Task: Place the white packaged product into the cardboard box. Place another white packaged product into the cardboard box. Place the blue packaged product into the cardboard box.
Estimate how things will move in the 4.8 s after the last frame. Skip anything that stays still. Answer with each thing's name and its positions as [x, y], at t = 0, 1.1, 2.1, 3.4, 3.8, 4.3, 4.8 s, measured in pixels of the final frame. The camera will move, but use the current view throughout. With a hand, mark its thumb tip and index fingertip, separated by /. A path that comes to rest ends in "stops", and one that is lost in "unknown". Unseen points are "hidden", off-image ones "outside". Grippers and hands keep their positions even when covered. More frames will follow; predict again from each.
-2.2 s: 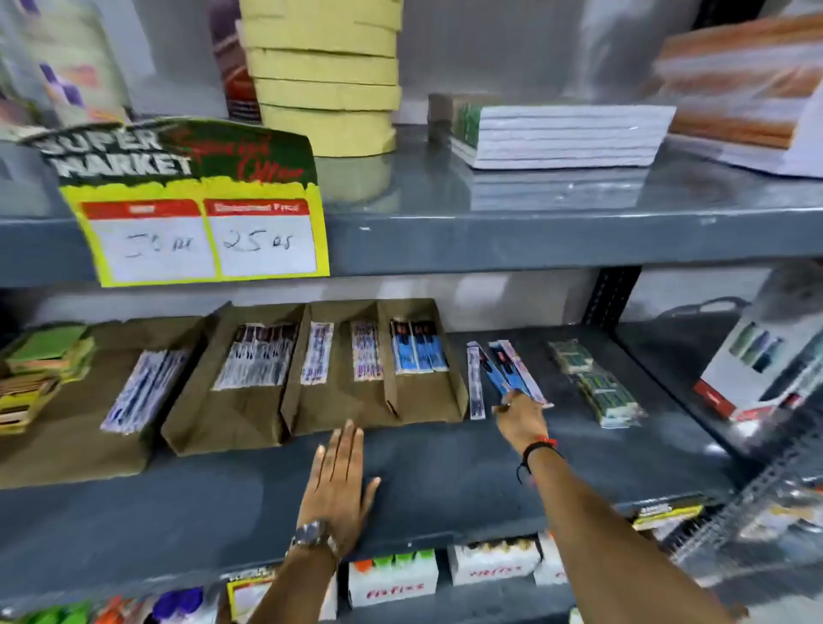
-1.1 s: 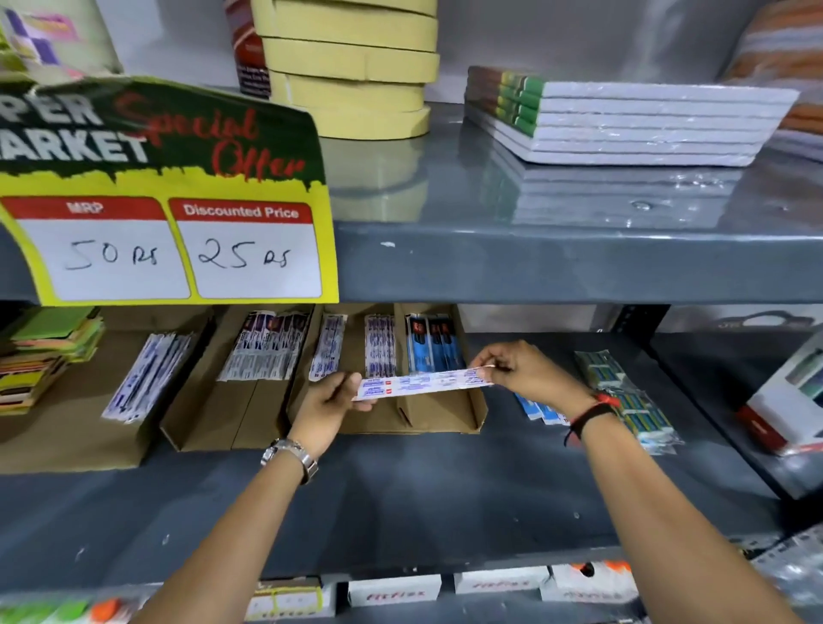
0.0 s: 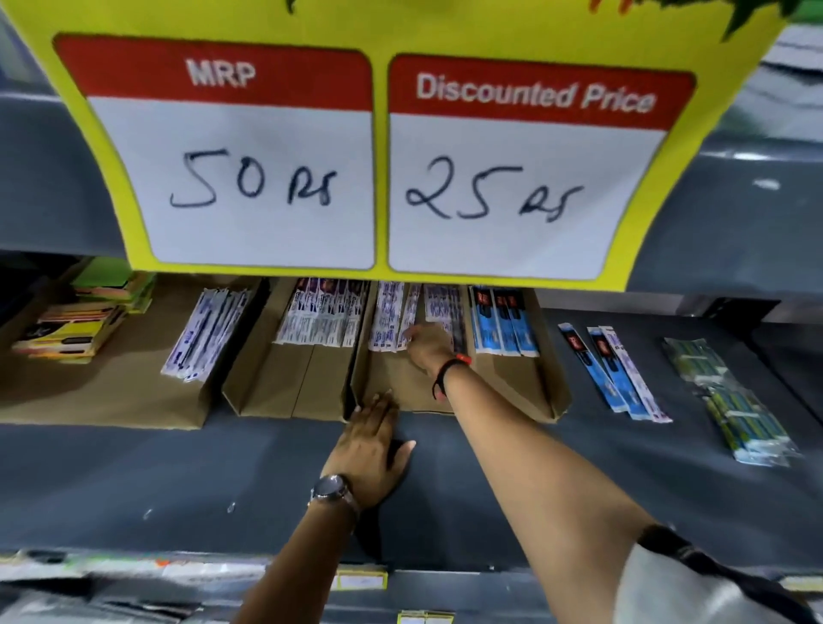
white pen packet: [410, 315] [428, 320] stops
white pen packet: [635, 373] [639, 372] [516, 333] [433, 320] stops
blue Flair pen packet: [617, 372] [617, 372] [617, 372] [617, 372] [629, 372] [618, 318] [601, 332]
left hand: [411, 436]/[395, 392] [412, 443]/[397, 391] [423, 328]/[434, 334] [445, 418]/[412, 380] [475, 419]/[450, 383] [475, 377]/[449, 362] [495, 300]/[502, 311]
right hand: [417, 344]/[409, 334] [668, 408]/[662, 409] [570, 347]/[570, 338] [536, 313]/[520, 327] [646, 402]/[647, 404] [659, 336]/[648, 336] [617, 323]/[603, 322]

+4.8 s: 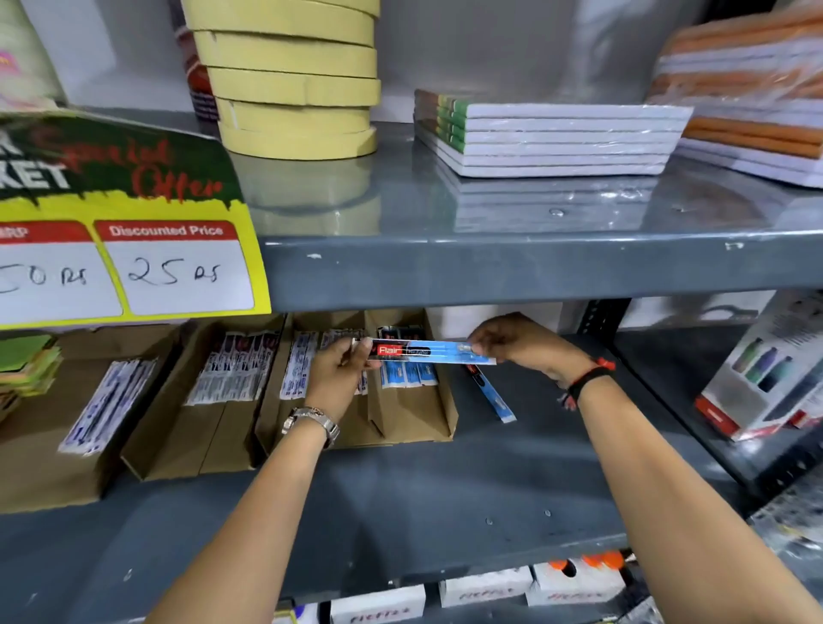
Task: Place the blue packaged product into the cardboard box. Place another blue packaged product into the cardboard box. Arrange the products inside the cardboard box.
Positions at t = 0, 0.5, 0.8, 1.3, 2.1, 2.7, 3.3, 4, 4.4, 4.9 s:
blue Flair pen packet: [428, 351] [404, 353] stops
blue Flair pen packet: [489, 391] [489, 391] [489, 391] [476, 377] [426, 334] [417, 355] [413, 352] [420, 356] [422, 360] [419, 354]
left hand: [367, 337]/[376, 347] [381, 451]/[349, 413] [379, 457]/[353, 412] [378, 454]/[352, 413] [356, 332]/[359, 338] [367, 460]/[339, 421] [361, 447]/[340, 415] [404, 385]/[397, 341] [402, 372]/[394, 328] [296, 386]/[309, 370]
right hand: [471, 345]/[465, 345] [424, 369]/[417, 363] [425, 365]/[411, 374] [502, 413]/[510, 402] [474, 331]/[468, 328] [425, 374]/[415, 371] [431, 365]/[422, 362] [419, 393]/[421, 333] [425, 387]/[422, 342] [325, 390]/[333, 370]

